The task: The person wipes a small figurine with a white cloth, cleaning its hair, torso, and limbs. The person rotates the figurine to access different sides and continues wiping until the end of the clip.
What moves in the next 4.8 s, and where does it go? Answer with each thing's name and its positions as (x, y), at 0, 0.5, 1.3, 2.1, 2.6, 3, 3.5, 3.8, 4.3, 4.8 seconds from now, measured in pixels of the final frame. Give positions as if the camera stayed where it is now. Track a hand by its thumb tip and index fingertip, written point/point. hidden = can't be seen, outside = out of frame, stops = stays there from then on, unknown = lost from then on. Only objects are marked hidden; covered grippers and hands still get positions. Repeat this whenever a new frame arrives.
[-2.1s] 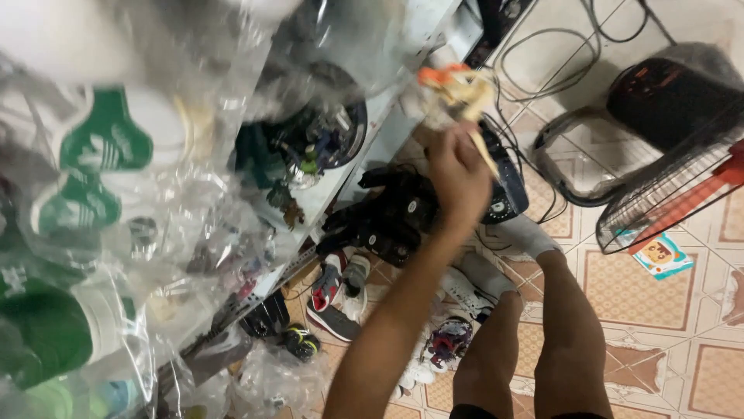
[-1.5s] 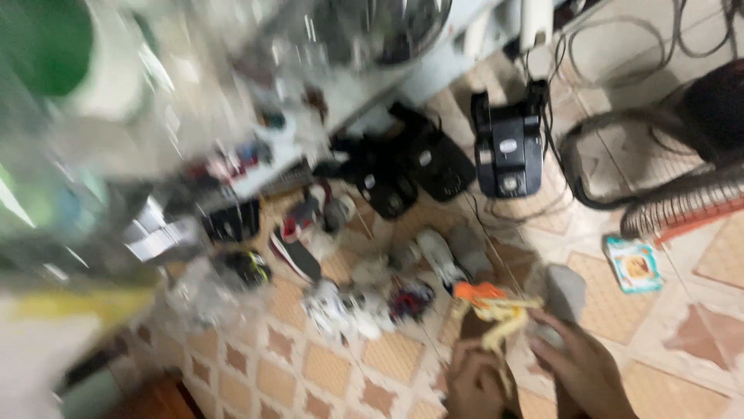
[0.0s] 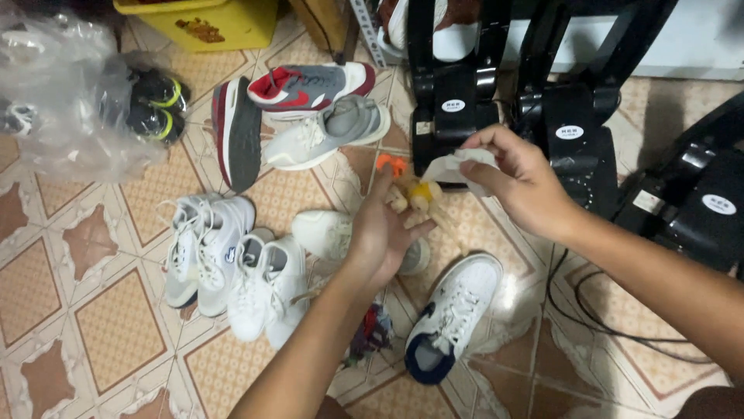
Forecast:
orange-haired female figurine: (412, 192) (443, 207) (461, 260) (479, 267) (477, 270) (488, 294) (524, 322) (544, 334) (590, 354) (606, 375)
white cloth: (460, 168) (506, 240) (550, 283) (542, 290) (540, 288) (613, 267) (614, 285) (613, 308) (692, 355) (697, 372)
left hand: (386, 164)/(396, 171) (420, 179)/(446, 181) (418, 235)/(473, 230) (438, 250)/(490, 213) (436, 253)/(488, 229) (453, 288)/(500, 232) (496, 319)/(537, 268) (521, 332)/(555, 284) (611, 415)/(574, 305) outside/(595, 328)
right hand: (463, 169)/(460, 149) (488, 247)/(469, 227) (566, 293)/(542, 288) (546, 307)/(541, 293) (549, 312)/(541, 293) (613, 280)/(606, 261) (613, 305)/(613, 289) (607, 324)/(612, 311) (674, 348)/(695, 330) (684, 371)/(692, 360)

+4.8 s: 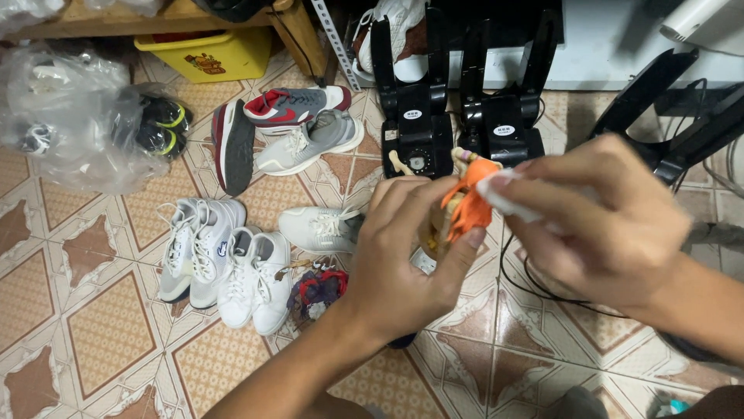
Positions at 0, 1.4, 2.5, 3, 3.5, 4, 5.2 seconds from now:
orange-haired female figurine: (463, 207) (461, 208) (468, 219) (424, 187) (429, 175) (452, 190) (452, 202)
white cloth: (507, 193) (500, 196) (526, 245) (480, 217) (483, 197) (498, 205) (494, 237)
left hand: (478, 233)/(458, 184) (477, 228)/(464, 185) (457, 239)/(458, 193) (427, 191)/(417, 164) (437, 187)/(420, 156) (456, 203)/(452, 172) (448, 201)/(458, 172)
right hand: (504, 198)/(501, 184) (499, 197)/(489, 185) (516, 245)/(499, 222) (455, 214)/(456, 197) (463, 184)/(462, 187) (467, 206)/(465, 208) (472, 210)/(467, 220)

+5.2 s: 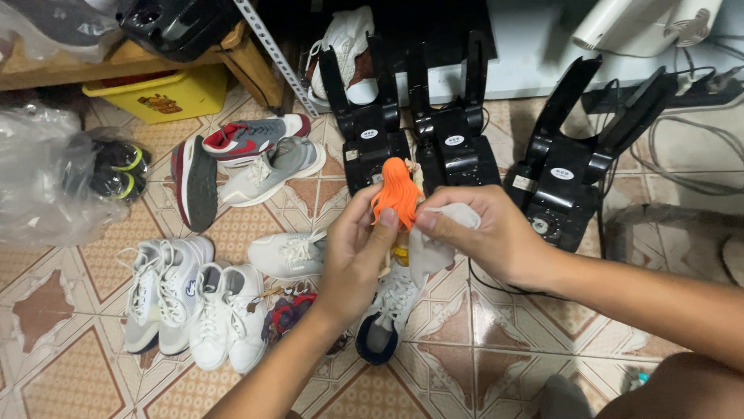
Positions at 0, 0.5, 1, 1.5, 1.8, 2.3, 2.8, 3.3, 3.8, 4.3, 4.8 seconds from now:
orange-haired female figurine: (398, 209) (391, 220) (386, 237) (386, 235) (376, 226) (350, 229) (353, 228) (360, 231) (354, 223) stops
white cloth: (439, 237) (469, 178) (448, 216) (447, 239) (442, 228) (471, 187) (450, 203) (472, 210) (471, 217) (452, 223) (456, 226)
left hand: (392, 209)/(401, 182) (358, 195)/(399, 198) (393, 240)/(388, 205) (390, 235)/(382, 198) (381, 224)/(371, 193) (338, 204)/(345, 195) (345, 207)/(357, 202) (352, 210)/(362, 211) (340, 203)/(346, 203) (331, 203)/(343, 203) (332, 202)/(340, 201)
right hand: (416, 215)/(415, 225) (466, 167)/(455, 153) (418, 219)/(405, 213) (419, 246)/(406, 249) (417, 231)/(404, 234) (462, 179)/(436, 181) (451, 210)/(422, 170) (457, 196)/(443, 203) (475, 220)/(452, 192) (442, 236)/(427, 194) (466, 219)/(443, 208)

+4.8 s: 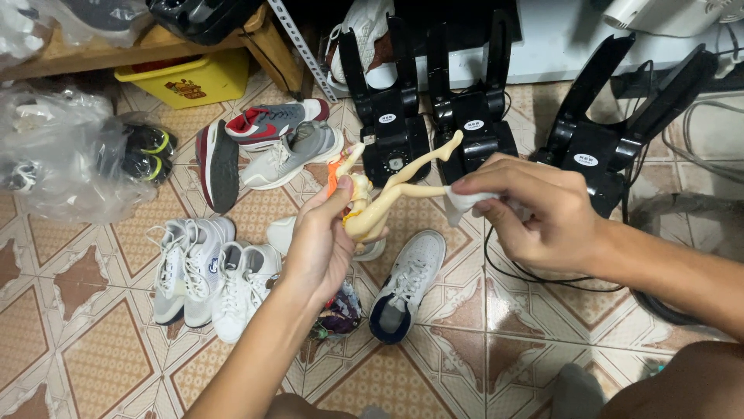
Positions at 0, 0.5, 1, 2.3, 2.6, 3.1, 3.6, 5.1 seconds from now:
orange-haired female figurine: (369, 203) (361, 201) (370, 195) (396, 269) (389, 272) (388, 270) (389, 275) (404, 250)
white cloth: (472, 204) (473, 193) (461, 201) (466, 213) (471, 207) (464, 214) (466, 222) (436, 233)
left hand: (349, 181)/(357, 181) (338, 180)/(350, 178) (340, 178)/(354, 167) (394, 250)/(433, 210) (388, 257)/(435, 218) (389, 244)/(432, 209) (385, 261)/(431, 226) (410, 273)/(398, 233)
right hand: (482, 197)/(459, 185) (485, 185)/(462, 179) (453, 193)/(453, 186) (435, 223)/(439, 192) (442, 210)/(437, 186) (434, 222)/(430, 198) (440, 213)/(419, 216) (447, 275)/(428, 261)

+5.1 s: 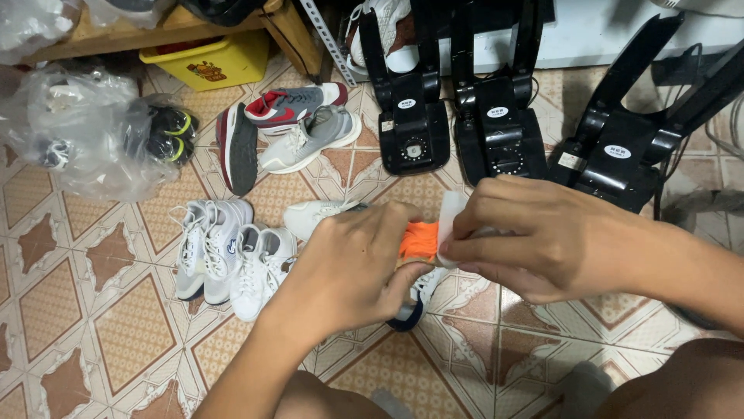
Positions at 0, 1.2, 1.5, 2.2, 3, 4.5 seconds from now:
orange-haired female figurine: (418, 241) (420, 235) (415, 237) (415, 222) (435, 217) (440, 219)
white cloth: (452, 225) (433, 225) (430, 231) (505, 186) (502, 209) (487, 189)
left hand: (424, 264)/(413, 223) (430, 240)/(419, 201) (427, 237)/(416, 190) (435, 232)/(415, 180) (434, 220)/(421, 207) (410, 223)/(431, 204)
right hand: (462, 268)/(442, 253) (432, 238)/(428, 212) (428, 240)/(423, 217) (524, 131)/(510, 126) (476, 198)/(484, 180) (455, 238)/(445, 216)

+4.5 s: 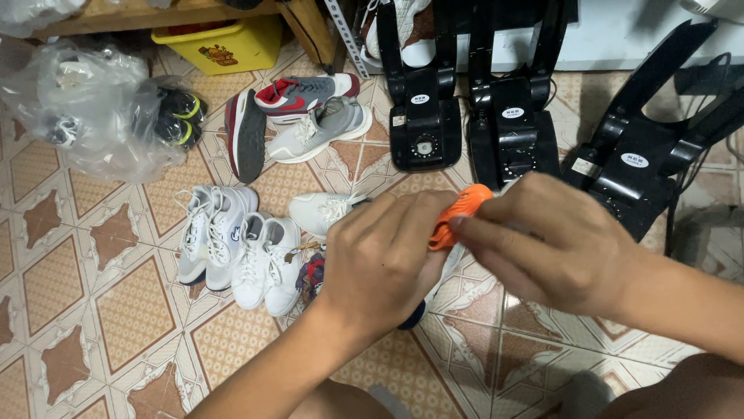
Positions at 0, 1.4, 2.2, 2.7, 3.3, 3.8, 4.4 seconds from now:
orange-haired female figurine: (456, 219) (422, 213) (443, 229) (441, 238) (444, 246) (449, 258) (463, 261)
white cloth: (507, 191) (508, 230) (533, 242) (497, 237) (504, 260) (523, 217) hidden
left hand: (424, 221)/(447, 203) (439, 222)/(414, 171) (431, 228)/(426, 174) (420, 239)/(424, 174) (422, 235)/(433, 174) (433, 250)/(442, 179) (461, 248)/(468, 193)
right hand: (469, 239)/(461, 216) (483, 211)/(476, 202) (529, 183)/(522, 175) (472, 211)/(453, 195) (475, 220)/(466, 226) (511, 195)/(515, 181) (479, 242)/(466, 226)

